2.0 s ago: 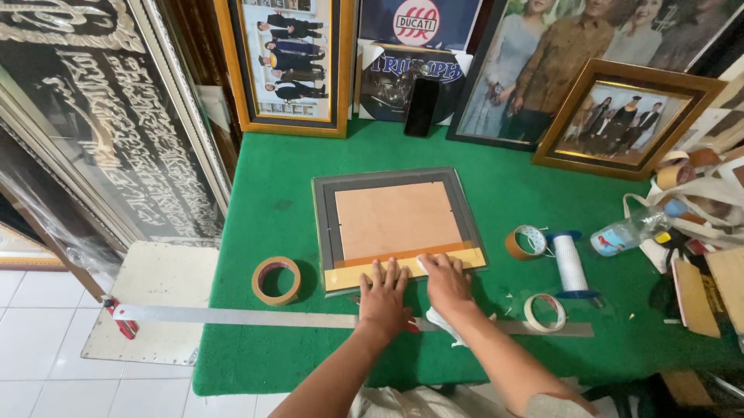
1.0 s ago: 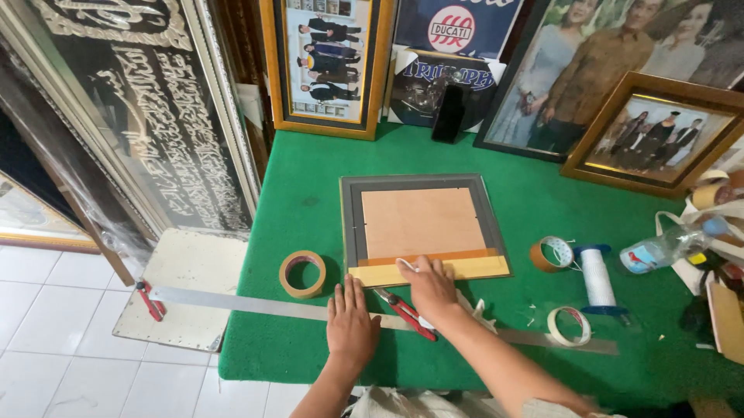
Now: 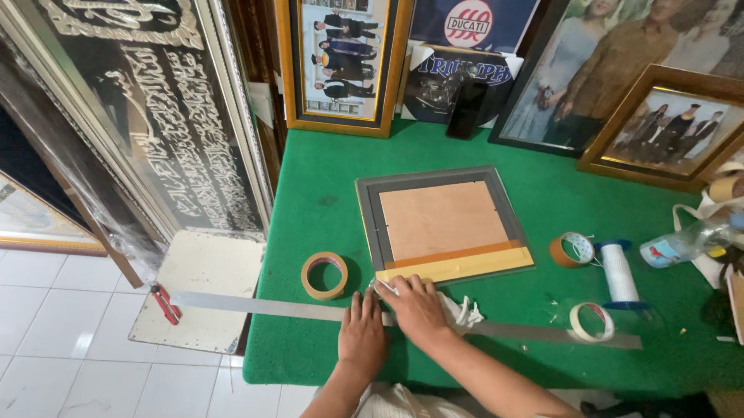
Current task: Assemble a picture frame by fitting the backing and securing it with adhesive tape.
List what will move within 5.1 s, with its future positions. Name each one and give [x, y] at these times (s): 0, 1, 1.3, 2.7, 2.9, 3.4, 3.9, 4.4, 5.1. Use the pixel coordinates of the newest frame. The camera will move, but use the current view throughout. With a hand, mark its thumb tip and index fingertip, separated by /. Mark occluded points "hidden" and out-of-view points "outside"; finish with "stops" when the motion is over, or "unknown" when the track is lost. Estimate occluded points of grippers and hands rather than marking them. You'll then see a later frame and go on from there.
dark picture frame with wooden backing: [442, 225] [451, 226] [460, 225] [487, 131] [476, 142] [473, 132] [448, 207] [454, 199] [459, 204]
white cloth: [453, 310] [527, 315] [554, 318] [562, 298] stops
left hand: [383, 326]/[375, 295] [497, 308]/[479, 267] [501, 299]/[483, 268] [510, 139]/[533, 107] [515, 156]/[531, 135] [396, 159]/[362, 168] [393, 205]/[369, 217] [406, 215]/[376, 205] [350, 270]/[337, 280]
right hand: [394, 301]/[376, 285] [526, 282]/[522, 255] [552, 278]/[546, 256] [571, 158]/[635, 101] [524, 166]/[532, 157] [572, 139]/[567, 144] [509, 204]/[509, 215] [512, 203]/[531, 195] [476, 235]/[473, 227]

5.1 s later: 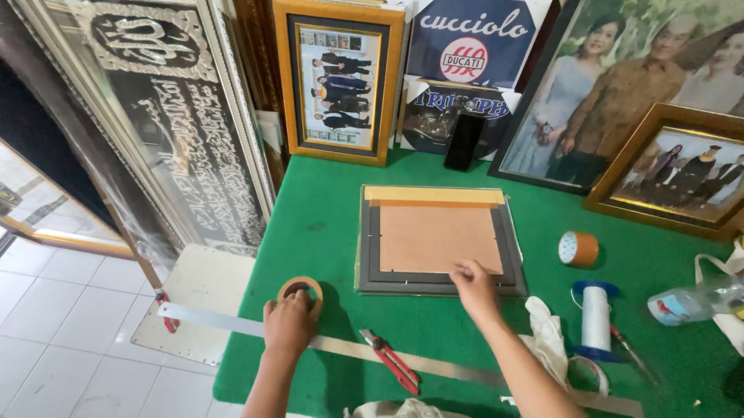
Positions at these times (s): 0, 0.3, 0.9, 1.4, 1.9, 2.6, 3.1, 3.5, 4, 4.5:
orange-brown tape roll: [578, 248] [578, 248] [578, 248] [578, 247] [449, 276] [395, 260] [404, 261] [403, 263] [412, 266] [412, 275]
tan paper tape roll: [300, 296] [311, 296] [329, 306] stops
left hand: [319, 299]/[306, 308] [324, 316]/[313, 312] [425, 302]/[412, 286] [502, 300]/[498, 291] [438, 301]/[438, 292] [401, 287]/[396, 284] [400, 290]/[405, 287] [407, 289]/[403, 284] [417, 286]/[406, 279] [400, 274]/[397, 284]
right hand: [453, 274]/[452, 265] [393, 297]/[389, 289] [531, 269]/[528, 260] [578, 248]/[601, 235] [455, 290]/[460, 254] [416, 277]/[418, 243] [429, 274]/[438, 250] [424, 279]/[422, 241] [420, 289]/[416, 243] [407, 304]/[410, 250]

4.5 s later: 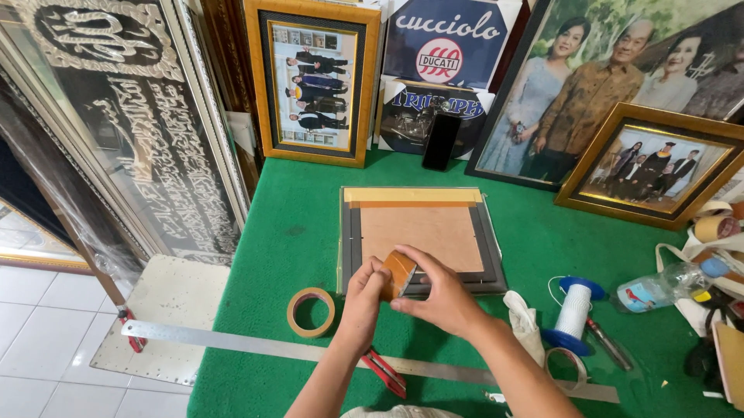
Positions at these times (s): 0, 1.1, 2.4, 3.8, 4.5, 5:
orange-brown tape roll: [398, 274] [381, 266] [385, 271] [383, 269] [328, 273] [330, 275]
left hand: [386, 273]/[383, 283] [393, 291]/[368, 234] [398, 296]/[378, 243] [394, 295]/[376, 245] [330, 288]/[334, 260] [340, 285]/[335, 261]
right hand: [394, 304]/[395, 248] [400, 282]/[398, 247] [403, 289]/[401, 232] [410, 263]/[406, 258] [464, 237]/[466, 238] [491, 263]/[494, 264]

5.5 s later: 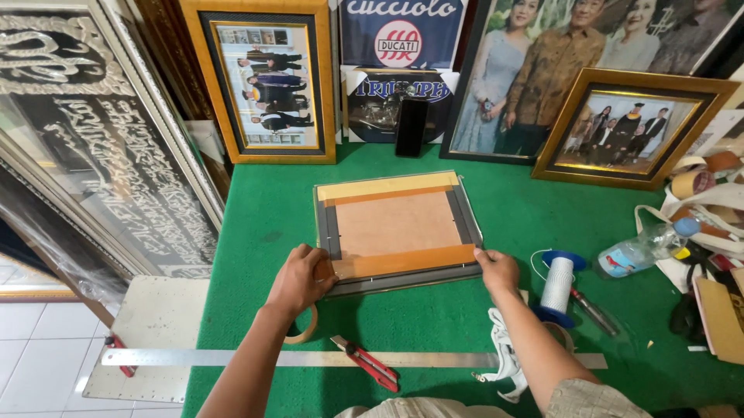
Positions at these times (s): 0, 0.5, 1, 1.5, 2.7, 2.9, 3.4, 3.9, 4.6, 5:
white cloth: [505, 354] [505, 354] [505, 354] [505, 354] [489, 341] [464, 304] [460, 291] [445, 293] [458, 292] [464, 296]
right hand: [474, 252]/[478, 257] [474, 253]/[479, 259] [473, 254]/[478, 258] [476, 258]/[485, 252] [481, 294]/[472, 280] [463, 272]/[461, 244] [426, 274]/[421, 259] [403, 282]/[390, 261] [467, 271]/[459, 250] [473, 273]/[471, 253]

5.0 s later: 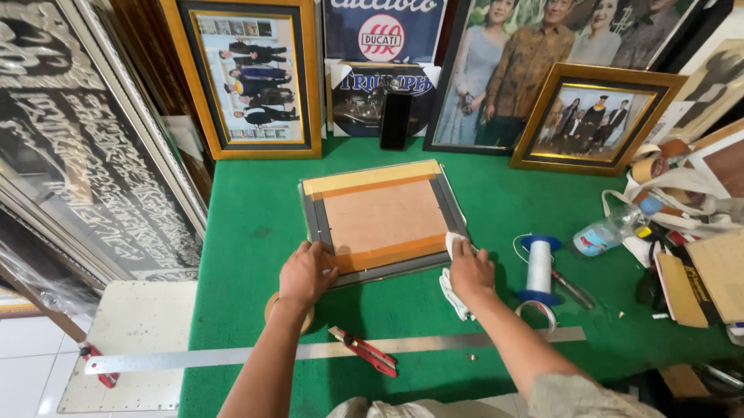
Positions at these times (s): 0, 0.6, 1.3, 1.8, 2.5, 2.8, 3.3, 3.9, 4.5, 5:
white cloth: [453, 284] [450, 267] [440, 269] [438, 265] [387, 272] [410, 269] [374, 272] [367, 274] [422, 260] [399, 267]
orange-brown tape roll: [324, 265] [325, 265] [290, 266] [299, 261] [311, 256] stops
left hand: [338, 272]/[328, 255] [337, 272]/[327, 257] [302, 266]/[299, 256] [308, 266]/[304, 255] [316, 258]/[311, 255] stops
right hand: [462, 262]/[459, 243] [422, 274]/[423, 242] [425, 267]/[421, 243] [426, 266]/[420, 241] [353, 284]/[344, 264] [394, 272]/[380, 246] [336, 280]/[326, 261] [332, 290]/[325, 272] [417, 274]/[414, 240] [383, 276]/[377, 251]

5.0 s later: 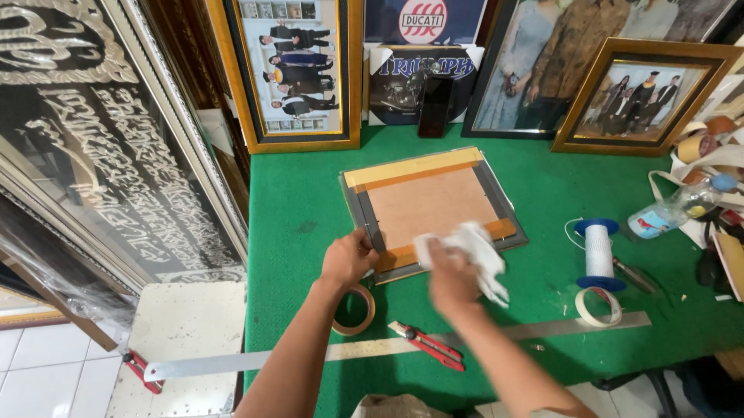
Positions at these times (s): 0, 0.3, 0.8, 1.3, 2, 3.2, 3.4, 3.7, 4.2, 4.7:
white cloth: [473, 258] [529, 243] [515, 259] [454, 267] [463, 279] stops
orange-brown tape roll: [366, 254] [367, 254] [364, 254] [362, 253] [362, 263] [359, 255] [360, 255] [349, 252] [311, 252] [311, 252]
tan paper tape roll: [351, 309] [351, 309] [351, 309] [351, 309] [351, 309] [351, 309] [351, 309] [351, 309] [356, 309] [369, 293]
red utility knife: [429, 346] [429, 346] [429, 346] [429, 346] [426, 342] [406, 276] [404, 277] [419, 305] [441, 283] [474, 316]
left hand: [375, 253]/[370, 250] [375, 252]/[369, 250] [374, 253]/[368, 249] [373, 252]/[367, 248] [389, 275]/[365, 255] [375, 269]/[368, 241] [376, 269]/[368, 240] [363, 264]/[351, 236] [367, 310]/[360, 298] [381, 319]/[371, 326]
right hand: [443, 268]/[434, 243] [507, 251]/[506, 224] [469, 263]/[447, 239] [395, 282]/[385, 267] [411, 351]/[414, 328] [390, 270]/[395, 280] [387, 275]/[394, 285] [402, 299]/[405, 309] [424, 291]/[437, 292] [470, 329]/[460, 308]

